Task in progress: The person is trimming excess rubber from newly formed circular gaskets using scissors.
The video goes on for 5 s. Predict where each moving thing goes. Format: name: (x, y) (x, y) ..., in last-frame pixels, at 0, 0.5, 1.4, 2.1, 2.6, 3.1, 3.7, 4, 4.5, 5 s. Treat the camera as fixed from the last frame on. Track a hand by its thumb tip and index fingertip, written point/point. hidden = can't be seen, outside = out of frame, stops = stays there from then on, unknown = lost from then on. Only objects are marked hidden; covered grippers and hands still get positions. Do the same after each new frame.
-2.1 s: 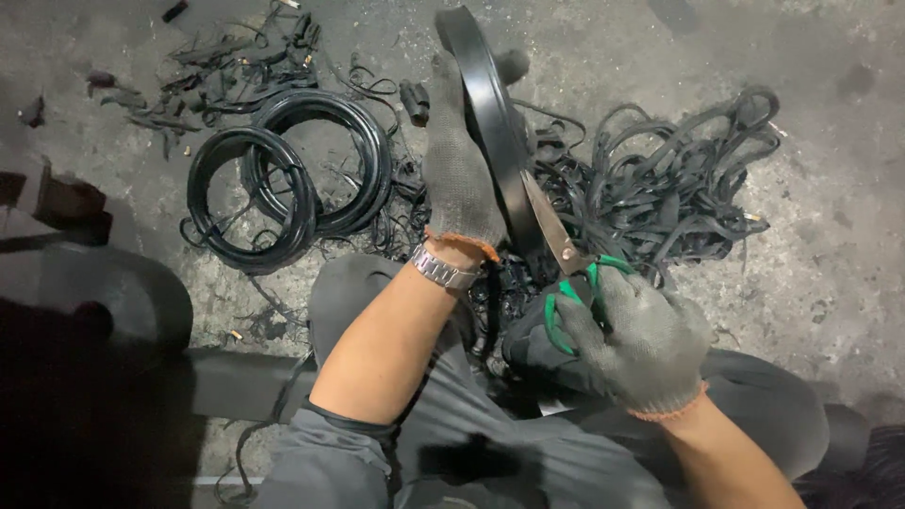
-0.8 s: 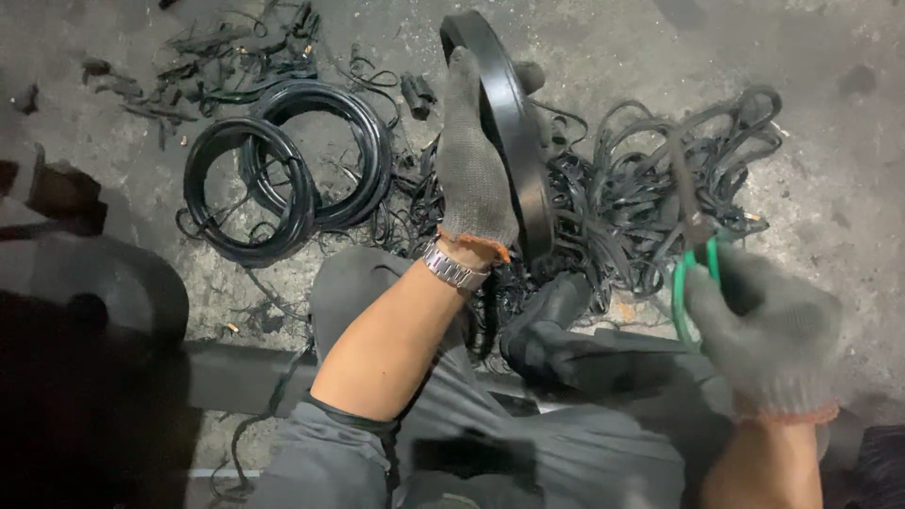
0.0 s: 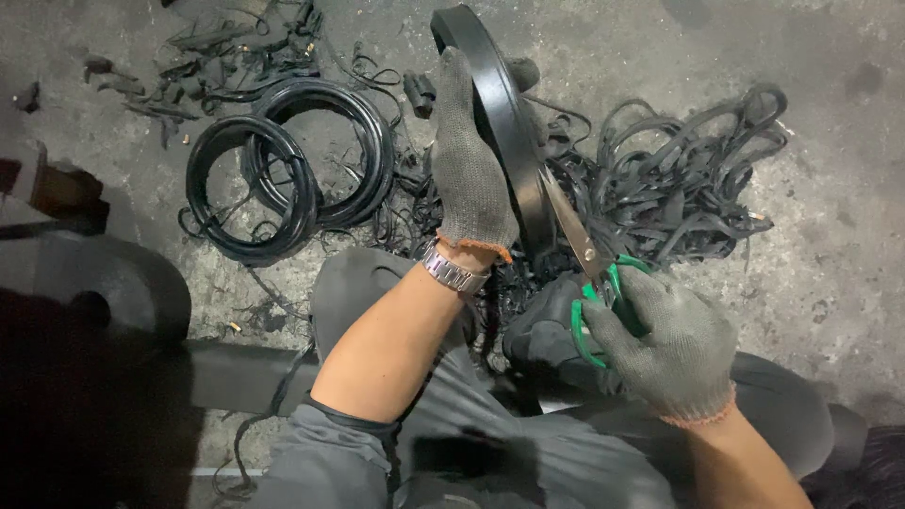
green-handled scissors: (594, 266) (589, 264) (650, 243) (591, 249) (572, 260) (575, 264) (578, 266) (578, 264) (591, 265) (580, 262)
black rubber ring gasket: (498, 134) (498, 135) (559, 145) (545, 174) (488, 133) (494, 140) (501, 138) (505, 143) (504, 142) (494, 126)
left hand: (453, 66)/(521, 69) (456, 71)/(529, 78) (567, 134)/(606, 148) (504, 73)/(579, 104) (430, 65)/(511, 80) (440, 80)/(505, 85) (452, 76)/(527, 66) (461, 83)/(533, 77) (458, 78)/(526, 63) (442, 71)/(517, 75)
right hand: (582, 307)/(612, 276) (574, 303)/(610, 270) (647, 274)/(662, 245) (576, 294)/(592, 261) (557, 295)/(592, 270) (560, 297)/(591, 260) (563, 302)/(594, 279) (564, 294)/(598, 277) (572, 298)/(607, 278) (562, 297)/(589, 265)

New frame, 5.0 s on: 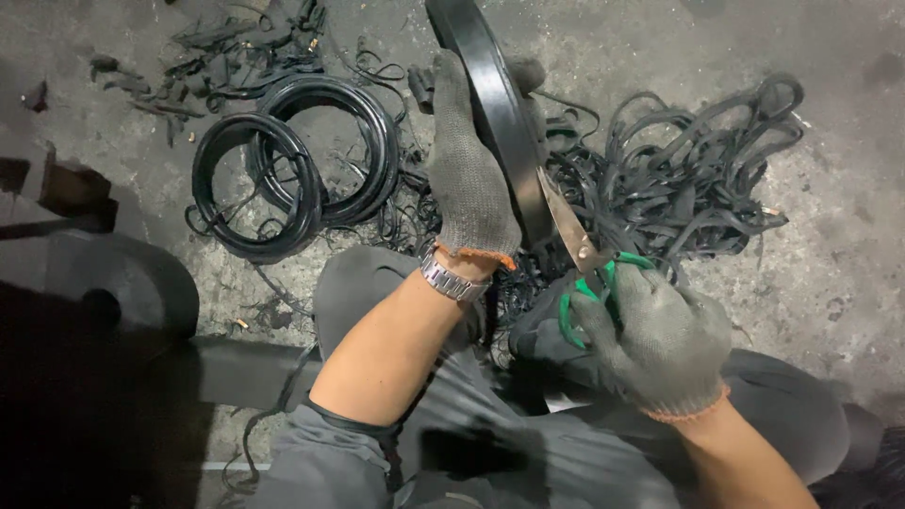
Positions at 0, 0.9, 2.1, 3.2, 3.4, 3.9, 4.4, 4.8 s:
green-handled scissors: (588, 262) (595, 264) (684, 216) (592, 263) (589, 264) (591, 266) (599, 265) (635, 253)
black rubber ring gasket: (499, 122) (503, 122) (600, 152) (501, 126) (492, 124) (501, 125) (519, 125) (537, 134)
left hand: (445, 65)/(524, 69) (454, 67)/(541, 68) (597, 161)/(609, 143) (445, 56)/(532, 70) (430, 48)/(522, 66) (440, 57)/(525, 68) (471, 80)/(554, 95) (514, 94)/(578, 92)
right hand: (569, 298)/(597, 265) (578, 303)/(609, 275) (641, 273)/(646, 245) (586, 301)/(615, 265) (580, 301)/(610, 281) (578, 301)/(614, 267) (585, 301)/(619, 285) (635, 287)/(641, 262)

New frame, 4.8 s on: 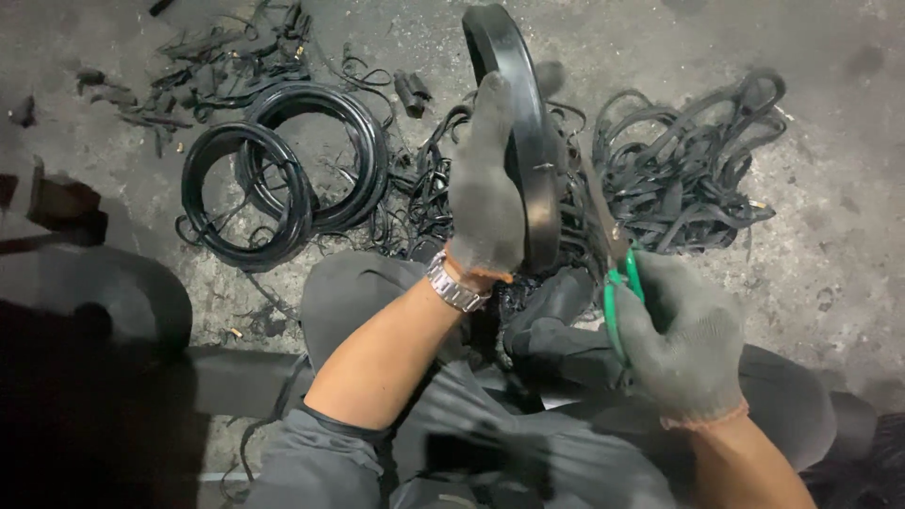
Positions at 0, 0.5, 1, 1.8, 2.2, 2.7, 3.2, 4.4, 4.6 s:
green-handled scissors: (618, 252) (586, 262) (575, 266) (587, 261) (611, 253) (652, 225) (636, 234) (570, 267) (572, 267)
black rubber ring gasket: (516, 137) (484, 129) (480, 131) (509, 135) (534, 134) (577, 145) (604, 166) (472, 126) (480, 130)
left hand: (491, 98)/(555, 94) (431, 59)/(505, 52) (426, 64)/(501, 57) (475, 97)/(541, 99) (524, 118)/(565, 115) (599, 163)/(614, 160) (594, 152)/(613, 145) (414, 52)/(496, 68) (425, 59)/(514, 76)
right hand: (618, 285)/(625, 260) (579, 302)/(604, 272) (563, 300)/(595, 271) (572, 299)/(605, 282) (597, 296)/(618, 270) (651, 257)/(666, 239) (612, 267)/(609, 236) (560, 301)/(590, 271) (559, 302)/(591, 273)

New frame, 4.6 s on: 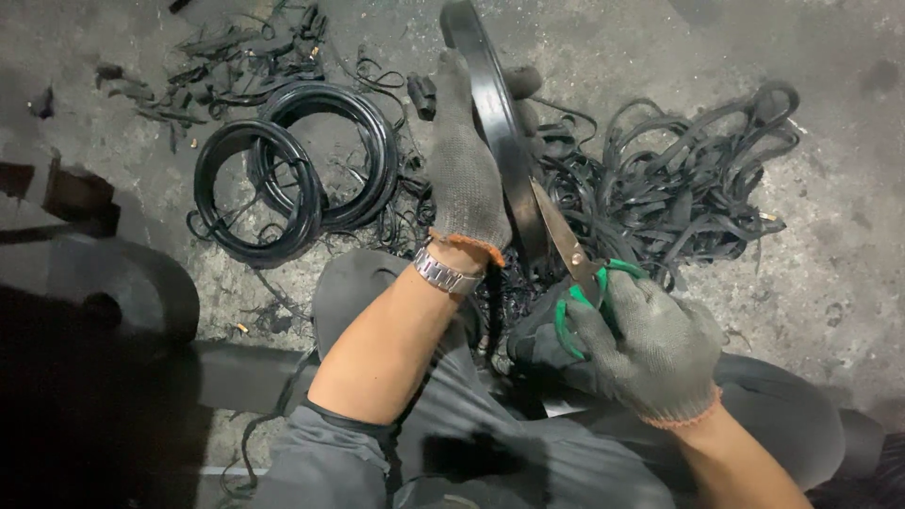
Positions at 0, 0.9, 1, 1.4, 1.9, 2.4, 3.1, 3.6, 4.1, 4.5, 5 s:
green-handled scissors: (583, 271) (602, 266) (603, 266) (623, 258) (612, 265) (580, 260) (583, 263) (601, 254) (678, 238) (815, 241) (617, 266)
black rubber ring gasket: (496, 133) (530, 123) (531, 122) (552, 132) (540, 138) (495, 118) (503, 125) (529, 131) (573, 171) (549, 151) (509, 140)
left hand: (446, 61)/(532, 80) (506, 100)/(559, 112) (507, 101)/(563, 116) (547, 121)/(588, 145) (510, 72)/(571, 83) (456, 57)/(520, 69) (478, 77)/(534, 88) (521, 101)/(570, 119) (563, 116)/(594, 110) (526, 91)/(588, 102) (461, 66)/(527, 66)
right hand: (569, 306)/(601, 278) (587, 307)/(617, 287) (588, 307)/(619, 287) (608, 295)/(631, 281) (604, 306)/(621, 288) (567, 298)/(599, 263) (570, 299)/(597, 278) (586, 293)/(607, 281) (676, 263)/(689, 248) (792, 248)/(832, 267) (622, 297)/(643, 267)

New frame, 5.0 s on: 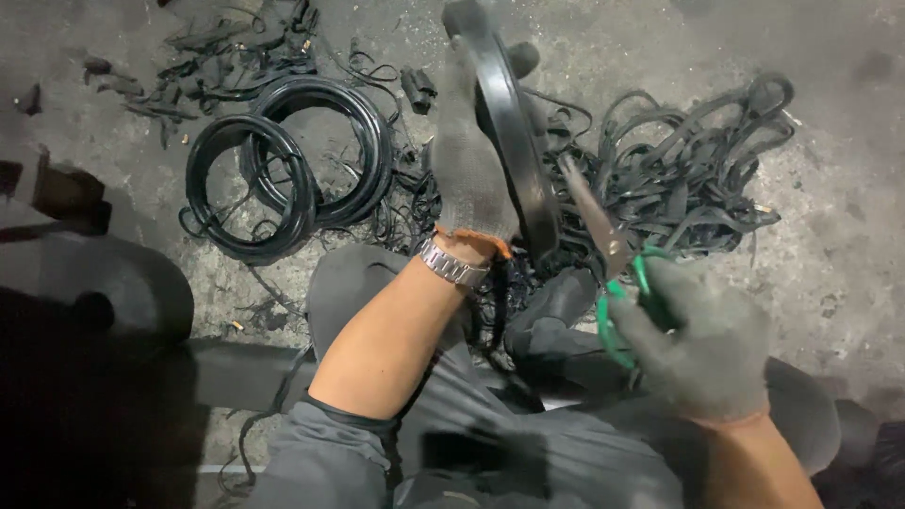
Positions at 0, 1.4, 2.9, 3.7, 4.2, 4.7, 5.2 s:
green-handled scissors: (617, 259) (589, 262) (626, 251) (697, 219) (718, 201) (814, 156) (890, 246)
black rubber ring gasket: (506, 131) (493, 131) (544, 142) (586, 166) (585, 149) (619, 141) (704, 154)
left hand: (457, 55)/(524, 55) (437, 50)/(513, 56) (546, 127)/(564, 101) (601, 161)/(621, 168) (609, 140)/(616, 151) (448, 122)/(517, 106) (583, 80)/(560, 86)
right hand: (622, 290)/(643, 260) (575, 294)/(607, 265) (612, 289)/(637, 269) (686, 245)/(695, 231) (683, 213)/(702, 225) (759, 211)/(764, 196) (833, 268)/(865, 260)

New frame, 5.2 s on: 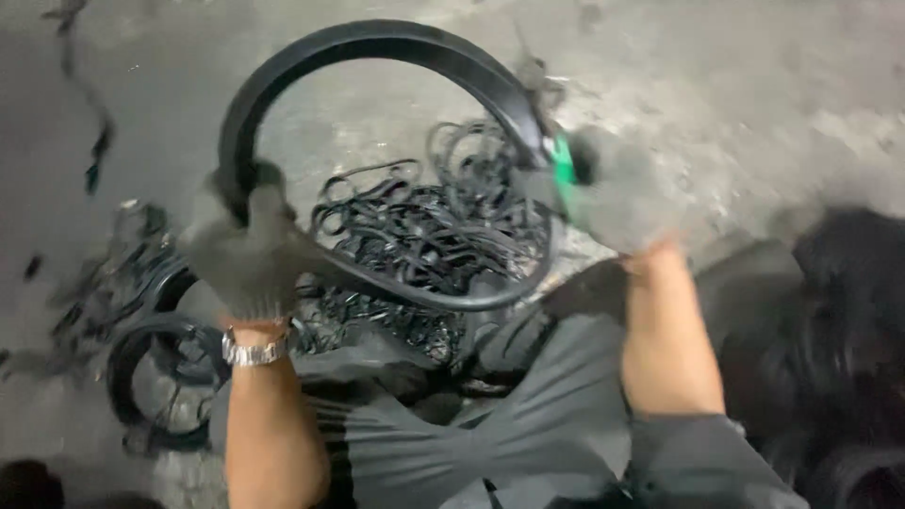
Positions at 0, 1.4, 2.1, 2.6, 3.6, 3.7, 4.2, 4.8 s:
green-handled scissors: (556, 144) (786, 309) (442, 215) (415, 237) (425, 269) (438, 274) (397, 295) (397, 295)
black rubber ring gasket: (205, 318) (205, 318) (205, 318) (205, 318) (227, 295) (220, 288) (324, 197) (420, 225)
left hand: (263, 173)/(264, 183) (386, 216)/(361, 215) (346, 316)/(336, 311) (274, 350)/(265, 347) (155, 298)/(151, 302) (154, 284)/(152, 280) (328, 244)/(300, 229) (359, 238)/(359, 219)
right hand: (535, 179)/(559, 160) (765, 322)/(784, 322) (484, 234)/(483, 229) (445, 248)/(467, 239) (452, 269)/(469, 253) (470, 263)/(479, 254) (406, 149)/(384, 190) (379, 257)/(394, 270)

